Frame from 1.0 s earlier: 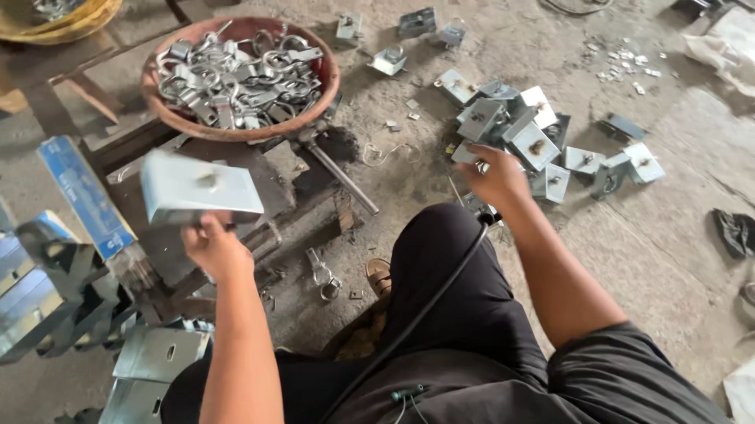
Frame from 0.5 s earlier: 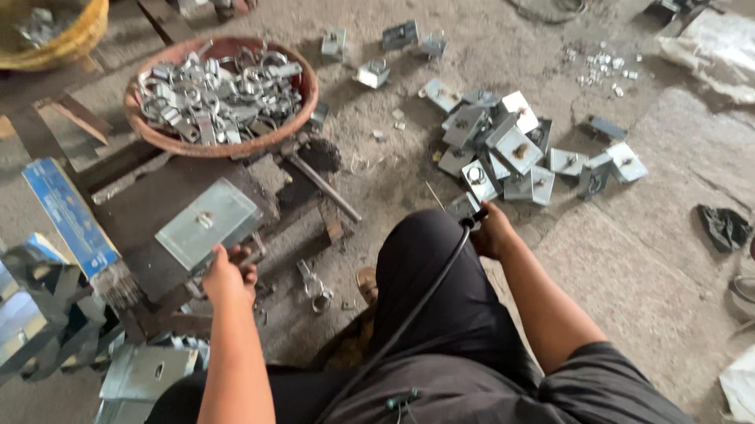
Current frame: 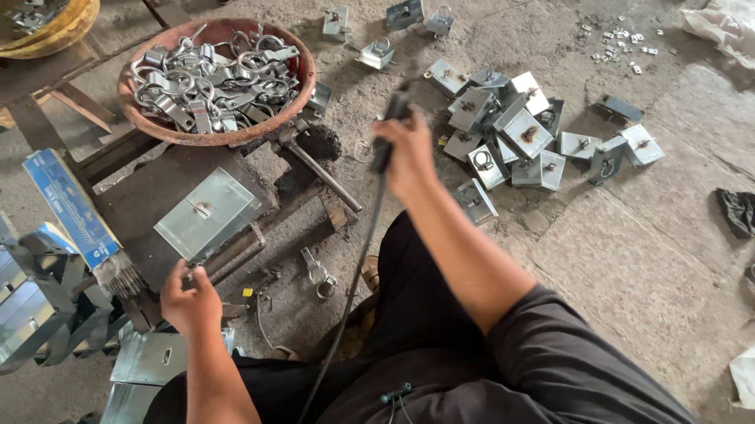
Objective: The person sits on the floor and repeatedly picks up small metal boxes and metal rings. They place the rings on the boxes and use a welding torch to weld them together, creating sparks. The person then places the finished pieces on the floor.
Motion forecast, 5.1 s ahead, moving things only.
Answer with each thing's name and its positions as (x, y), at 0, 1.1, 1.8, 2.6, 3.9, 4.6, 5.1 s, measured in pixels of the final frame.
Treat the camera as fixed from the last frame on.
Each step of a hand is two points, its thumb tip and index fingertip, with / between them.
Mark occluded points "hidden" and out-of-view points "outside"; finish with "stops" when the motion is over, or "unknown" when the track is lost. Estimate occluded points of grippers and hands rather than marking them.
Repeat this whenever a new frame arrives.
black welding electrode holder with cable: (392, 125) (273, 217) (275, 218) (275, 225) (247, 286) (233, 291) (228, 291)
left hand: (198, 270)/(183, 262) (186, 281)/(181, 279) (189, 282)/(184, 282) (191, 283)/(186, 283) (352, 325)/(346, 299) (356, 315)/(346, 283) (350, 312)/(346, 286)
right hand: (376, 131)/(396, 108) (269, 243)/(272, 203) (272, 245)/(272, 207) (272, 249)/(274, 210) (262, 286)/(244, 261) (250, 291)/(223, 275) (252, 292)/(223, 279)

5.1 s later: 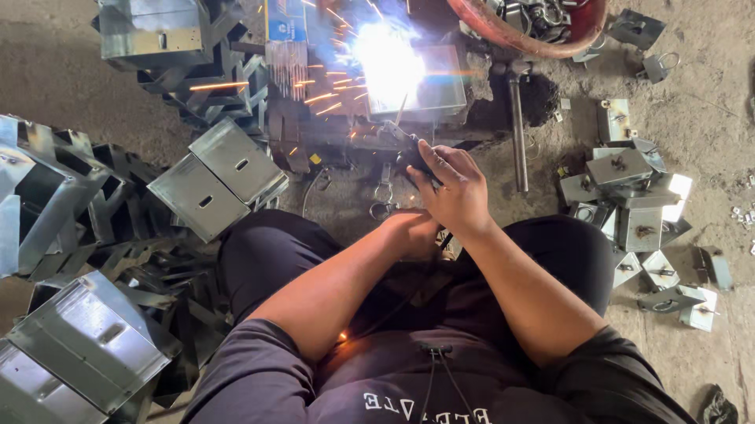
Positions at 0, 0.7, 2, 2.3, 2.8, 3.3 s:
galvanized metal box: (413, 80) (413, 80) (413, 80) (413, 80) (535, 173) (719, 241)
black welding electrode holder with cable: (410, 155) (411, 154) (582, 295) (559, 328) (558, 361) (566, 385)
left hand: (437, 252)/(445, 229) (429, 250)/(433, 238) (354, 126)/(347, 29) (368, 108)/(375, 15) (523, 188)/(560, 158) (615, 250)/(628, 216)
right hand: (412, 171)/(419, 142) (412, 171)/(418, 143) (599, 289)/(570, 276) (578, 325)/(554, 336) (564, 374)/(547, 383) outside

